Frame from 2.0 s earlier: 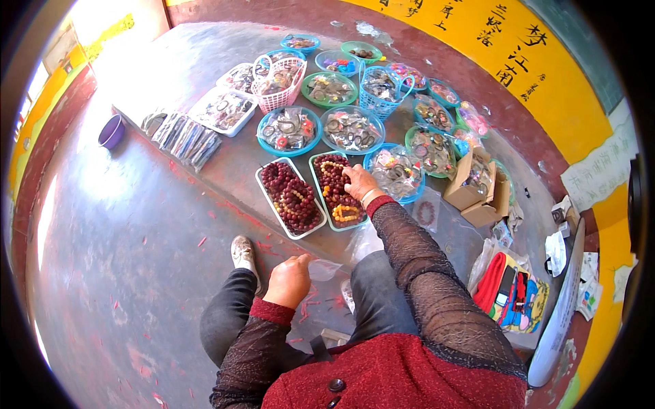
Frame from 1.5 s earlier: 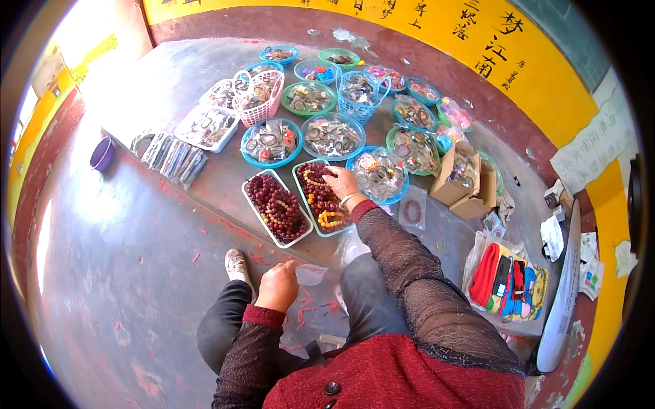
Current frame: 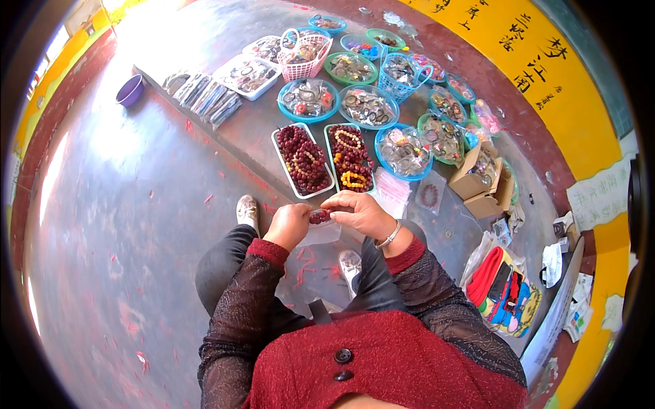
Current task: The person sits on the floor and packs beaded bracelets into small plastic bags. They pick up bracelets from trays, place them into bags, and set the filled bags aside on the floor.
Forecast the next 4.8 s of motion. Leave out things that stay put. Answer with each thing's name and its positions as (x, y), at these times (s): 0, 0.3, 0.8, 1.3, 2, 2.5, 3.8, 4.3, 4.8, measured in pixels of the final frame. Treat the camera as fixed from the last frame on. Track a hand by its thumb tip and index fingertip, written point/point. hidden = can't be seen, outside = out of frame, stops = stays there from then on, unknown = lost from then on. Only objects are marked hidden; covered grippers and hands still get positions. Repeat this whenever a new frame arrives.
dark red bead bracelet: (322, 215) (322, 218) (328, 212) (327, 214) (324, 222) (311, 228) (323, 202) (386, 194) (451, 235)
clear zip bag: (322, 230) (324, 230) (323, 229) (322, 232) (322, 233) (320, 220) (311, 180) (381, 174) (451, 229)
left hand: (308, 213)/(312, 211) (310, 216)/(314, 211) (310, 217)/(314, 211) (310, 217)/(317, 213) (317, 217)/(319, 216) (312, 209)/(316, 211) (308, 198)/(310, 191) (303, 192)/(312, 194) (312, 202)/(317, 204)
right hand: (334, 215)/(325, 206) (330, 220)/(324, 211) (332, 216)/(329, 209) (337, 214)/(332, 206) (329, 224)/(327, 216) (342, 201)/(337, 190) (334, 198)/(326, 187) (402, 191)/(396, 180) (456, 231)/(454, 229)

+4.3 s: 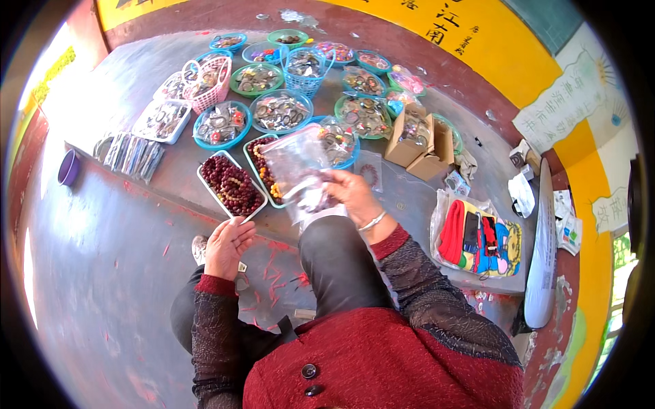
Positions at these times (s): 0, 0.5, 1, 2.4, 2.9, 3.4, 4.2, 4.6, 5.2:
dark red bead bracelet: (313, 194) (404, 207) (392, 178) (397, 192) (397, 192) (397, 192) (398, 211) stops
clear zip bag: (303, 176) (403, 201) (392, 173) (396, 184) (396, 184) (396, 184) (400, 202) stops
bagged red bead bracelet: (368, 172) (368, 172) (368, 172) (370, 180) (368, 185) (368, 185) (368, 185) (370, 182) (370, 192)
left hand: (233, 221)/(243, 219) (246, 226)/(253, 226) (252, 225)/(257, 225) (258, 231)/(263, 230) stops
right hand: (326, 187)/(318, 177) (408, 202)/(406, 200) (401, 177)/(399, 175) (368, 196)/(368, 196) (401, 204)/(405, 207) (404, 207)/(403, 213) (405, 220)/(409, 220) (369, 200)/(369, 198) (397, 218)/(396, 214)

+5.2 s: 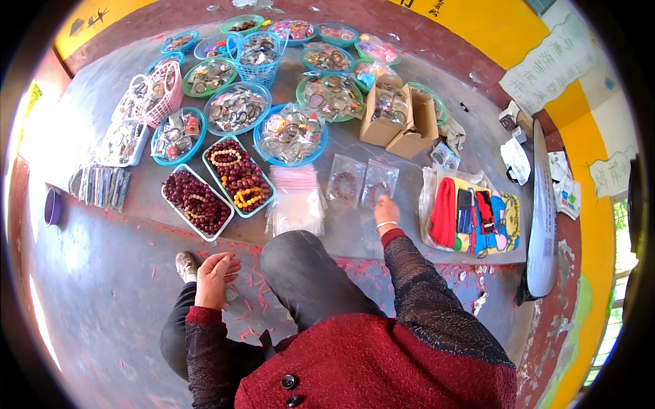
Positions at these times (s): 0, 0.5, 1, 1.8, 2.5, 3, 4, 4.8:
clear zip bag: hidden hidden hidden hidden hidden (303, 210) (286, 198) (228, 250)
left hand: (225, 258)/(231, 255) (229, 258)/(234, 256) (232, 259)/(237, 257) (232, 257)/(237, 254) (153, 249)/(164, 248) (191, 245)/(201, 246) (213, 242)/(223, 245) (197, 251)/(200, 236)
right hand: (379, 204)/(377, 199) (388, 211)/(387, 207) (389, 245)/(392, 248) (393, 272)/(394, 271) (317, 223)/(325, 228) (319, 220)/(320, 223) (286, 197)/(279, 192) (268, 243)/(256, 231)

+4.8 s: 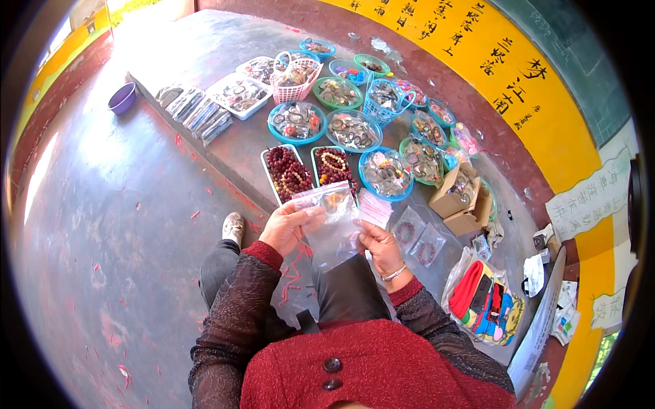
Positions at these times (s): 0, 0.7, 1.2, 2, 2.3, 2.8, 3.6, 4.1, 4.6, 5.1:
clear zip bag: (330, 223) (318, 264) (321, 245) (318, 234) (318, 244) (320, 255) (313, 255) (315, 242) stops
left hand: (311, 208)/(317, 200) (322, 237)/(326, 238) (308, 213)/(306, 209) (317, 223)/(317, 226) (309, 225)/(306, 222) (307, 238)/(302, 240) (304, 234)/(303, 234) (301, 229)/(296, 232) stops
right hand: (361, 235)/(354, 223) (338, 242)/(336, 236) (343, 232)/(338, 234) (335, 227)/(332, 233) (332, 235)/(338, 236) (337, 234)/(340, 232) (316, 270)/(316, 270) (353, 194)/(357, 182) (347, 195)/(347, 189) (353, 185)/(354, 183)

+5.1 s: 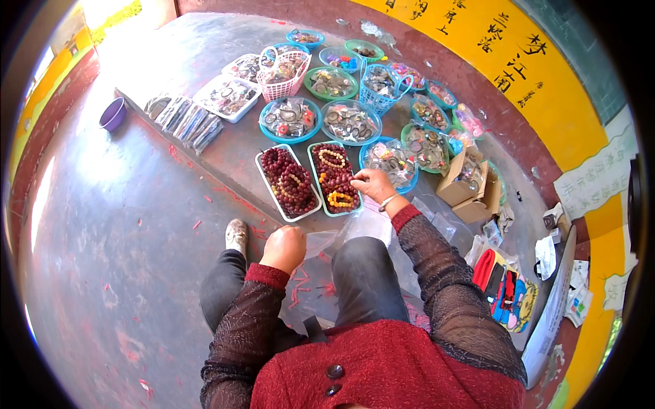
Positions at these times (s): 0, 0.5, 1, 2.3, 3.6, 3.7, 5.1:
clear zip bag: (320, 247) (326, 253) (323, 257) (330, 250) (327, 249) (327, 253) (324, 230)
dark red large-bead bracelet: (353, 190) (335, 240) (341, 243) (377, 251) (339, 242) (334, 248) (322, 257)
left hand: (302, 234)/(297, 240) (310, 240)/(308, 242) (314, 240)/(312, 243) (311, 241)/(309, 242) (315, 240)/(313, 240) (316, 242)/(314, 241) (280, 199)/(300, 210)
right hand: (353, 183)/(355, 181) (354, 238)/(352, 242) (357, 240)/(357, 246) (389, 252)/(393, 247) (350, 244)/(355, 238) (341, 251)/(347, 245) (334, 245)/(325, 238)

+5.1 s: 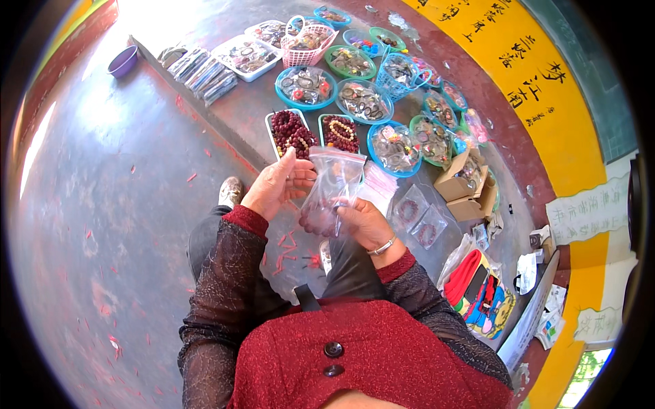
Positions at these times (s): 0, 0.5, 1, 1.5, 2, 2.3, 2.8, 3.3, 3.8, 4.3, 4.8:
clear zip bag: (332, 191) (336, 191) (332, 193) (332, 202) (336, 189) (382, 198) (439, 248) stops
dark red large-bead bracelet: (324, 219) (334, 204) (333, 212) (337, 225) (333, 216) (378, 215) (432, 255) stops
left hand: (295, 151)/(311, 167) (321, 201)/(324, 197) (322, 189)/(330, 190) (303, 165)/(316, 168) (322, 186)/(333, 188) (313, 176)/(324, 178) (303, 181)/(310, 183) (308, 186)/(310, 191) (310, 190)/(314, 193) stops
right hand: (339, 208)/(330, 201) (351, 198)/(342, 188) (351, 205)/(347, 194) (350, 214)/(342, 203) (362, 210)/(354, 197) (404, 217)/(399, 203) (445, 255)/(444, 250) (443, 250)/(442, 245) (432, 255)/(439, 249) (437, 260)/(440, 254) (438, 279)/(443, 272)

